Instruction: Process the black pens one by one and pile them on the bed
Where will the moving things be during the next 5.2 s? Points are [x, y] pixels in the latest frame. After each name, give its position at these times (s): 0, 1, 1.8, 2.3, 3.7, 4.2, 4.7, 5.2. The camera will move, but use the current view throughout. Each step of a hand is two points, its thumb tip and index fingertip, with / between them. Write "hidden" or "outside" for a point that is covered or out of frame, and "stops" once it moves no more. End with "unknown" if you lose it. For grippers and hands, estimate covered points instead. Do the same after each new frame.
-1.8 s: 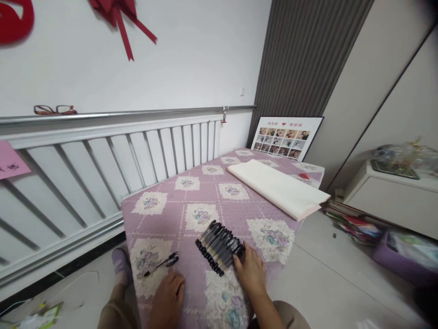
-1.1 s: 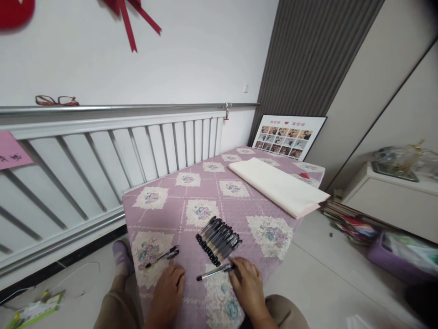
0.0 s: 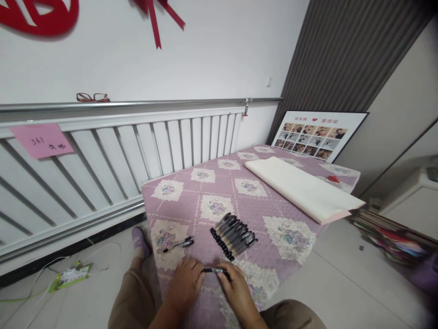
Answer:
black gel pen: [209, 270] [200, 271] [199, 271] [198, 272] [197, 270] [192, 261] stops
pen cap with black clip: hidden hidden hidden hidden hidden [217, 269] [214, 268] [208, 275]
left hand: [201, 272]/[204, 271] [198, 272]/[199, 273] [199, 271]/[198, 274] [199, 272]/[198, 274] [198, 271]/[198, 272] [191, 265]/[193, 264] [188, 264]/[193, 260] [189, 265]/[193, 260]
right hand: [220, 271]/[216, 267] [210, 265]/[208, 267] [208, 269]/[207, 270] [209, 267]/[208, 271] [210, 268]/[209, 265] [213, 266]/[211, 264] [216, 270]/[213, 260] [211, 275]/[204, 268]

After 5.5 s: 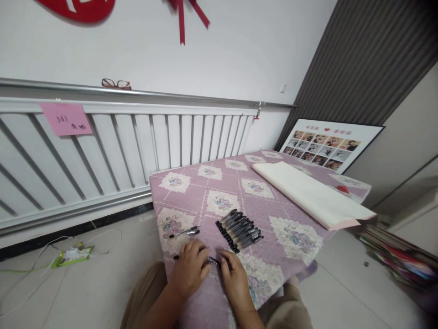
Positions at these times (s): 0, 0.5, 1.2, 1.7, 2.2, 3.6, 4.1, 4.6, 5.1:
black gel pen: [192, 256] [184, 257] [179, 242] [179, 241] [180, 238] stops
black gel pen: [250, 244] [250, 244] [250, 244] [250, 244] [250, 244] [251, 256] [244, 257] [220, 265] [219, 263]
pen cap with black clip: [214, 260] [215, 261] [203, 242] [201, 236] stops
left hand: [207, 262]/[210, 252] [208, 262]/[211, 260] [198, 241]/[200, 242] [196, 240]/[199, 237] [202, 256]/[206, 260] [202, 255]/[205, 258] [201, 254]/[205, 256] [198, 251]/[203, 250] [208, 267]/[211, 262]
right hand: [223, 258]/[219, 254] [223, 259]/[217, 256] [222, 260]/[216, 257] [223, 261]/[217, 258] [241, 259]/[237, 251] [243, 260]/[239, 258] [237, 263]/[234, 260] [212, 269]/[205, 264] [258, 256]/[259, 244]

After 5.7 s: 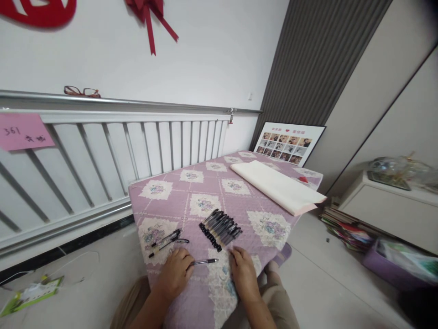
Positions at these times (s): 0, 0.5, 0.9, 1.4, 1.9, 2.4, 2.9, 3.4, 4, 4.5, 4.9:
black gel pen: [202, 262] [199, 260] [191, 261] [190, 258] [194, 254] [195, 253] [192, 258] stops
pen cap with black clip: [231, 252] [233, 260] [195, 235] [181, 233] [182, 240] stops
left hand: [190, 266]/[194, 265] [188, 264]/[191, 265] [189, 264]/[192, 263] [188, 261]/[192, 259] [185, 259]/[189, 260] [184, 258]/[188, 258] [189, 261]/[193, 259] stops
right hand: [234, 256]/[229, 250] [232, 260]/[229, 255] [195, 238]/[190, 233] [183, 236]/[178, 236] [216, 235]/[215, 233] [208, 245]/[208, 249] [198, 255]/[196, 254] [197, 250]/[201, 263] [197, 253]/[200, 263] [198, 259]/[197, 254] [197, 252]/[200, 263]

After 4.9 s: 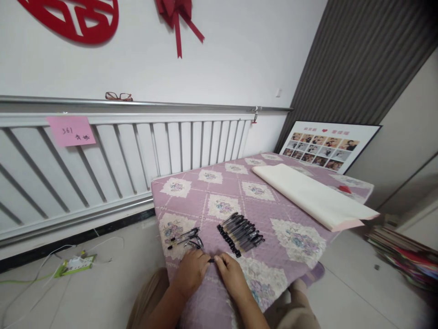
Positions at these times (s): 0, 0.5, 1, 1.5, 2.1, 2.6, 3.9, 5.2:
right hand: [215, 255]/[218, 267] [215, 262]/[215, 257] [216, 258]/[217, 266] [215, 255]/[219, 266] [223, 251]/[223, 256] [217, 259]/[213, 257] [214, 262]/[212, 263] [224, 254]/[224, 254]

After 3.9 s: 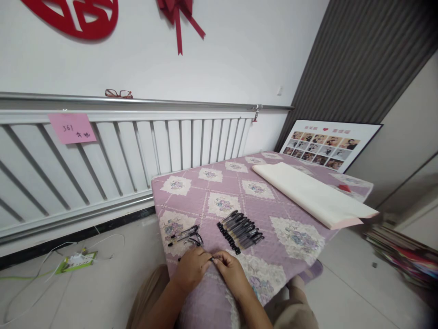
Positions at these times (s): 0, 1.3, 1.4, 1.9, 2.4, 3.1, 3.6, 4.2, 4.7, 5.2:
black gel pen: [207, 259] [206, 256] [206, 256] [206, 256] [202, 256] [204, 260] [205, 261] [204, 258] [200, 256] [197, 250]
left hand: [209, 260]/[211, 260] [206, 258]/[212, 255] [206, 258]/[212, 255] [205, 261]/[209, 246] [194, 259]/[200, 253] [199, 262]/[204, 257] [199, 263]/[205, 262] [199, 261]/[204, 257] [197, 258]/[202, 257] [193, 253]/[197, 251]
right hand: [214, 258]/[212, 259] [224, 251]/[224, 251] [220, 253]/[219, 253] [216, 254]/[216, 258] [217, 254]/[217, 259] [213, 258]/[215, 264] [212, 263]/[210, 264] [214, 258]/[212, 255] stops

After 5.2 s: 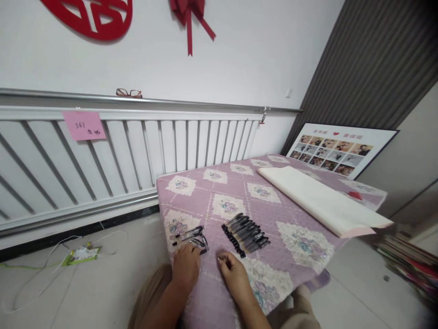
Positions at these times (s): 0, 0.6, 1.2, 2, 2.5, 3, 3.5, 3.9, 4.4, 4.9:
black gel pen: [201, 251] [199, 245] [197, 247] [198, 247] [199, 248] [199, 247] [199, 247] [189, 251] stops
black gel pen: [257, 249] [257, 249] [257, 249] [259, 251] [258, 256] [248, 281] [218, 274] [218, 275] [199, 270] [197, 268]
pen cap with black clip: hidden hidden hidden hidden [270, 252] [268, 295] [246, 285] [231, 278] [233, 265] [209, 234]
left hand: [197, 254]/[201, 252] [196, 248]/[200, 245] [195, 249]/[199, 245] [194, 249]/[198, 245] [194, 249]/[198, 242] [195, 252]/[200, 244] [195, 253]/[202, 246] [214, 276]/[215, 270] [208, 271]/[211, 271] [206, 269]/[211, 267]
right hand: [220, 260]/[218, 260] [212, 255]/[206, 254] [216, 252]/[211, 251] [245, 261]/[247, 254] [242, 262]/[245, 257] [228, 266]/[224, 263] [227, 270]/[225, 259] [233, 280]/[226, 273] [230, 262]/[226, 255] [209, 237]/[206, 229]

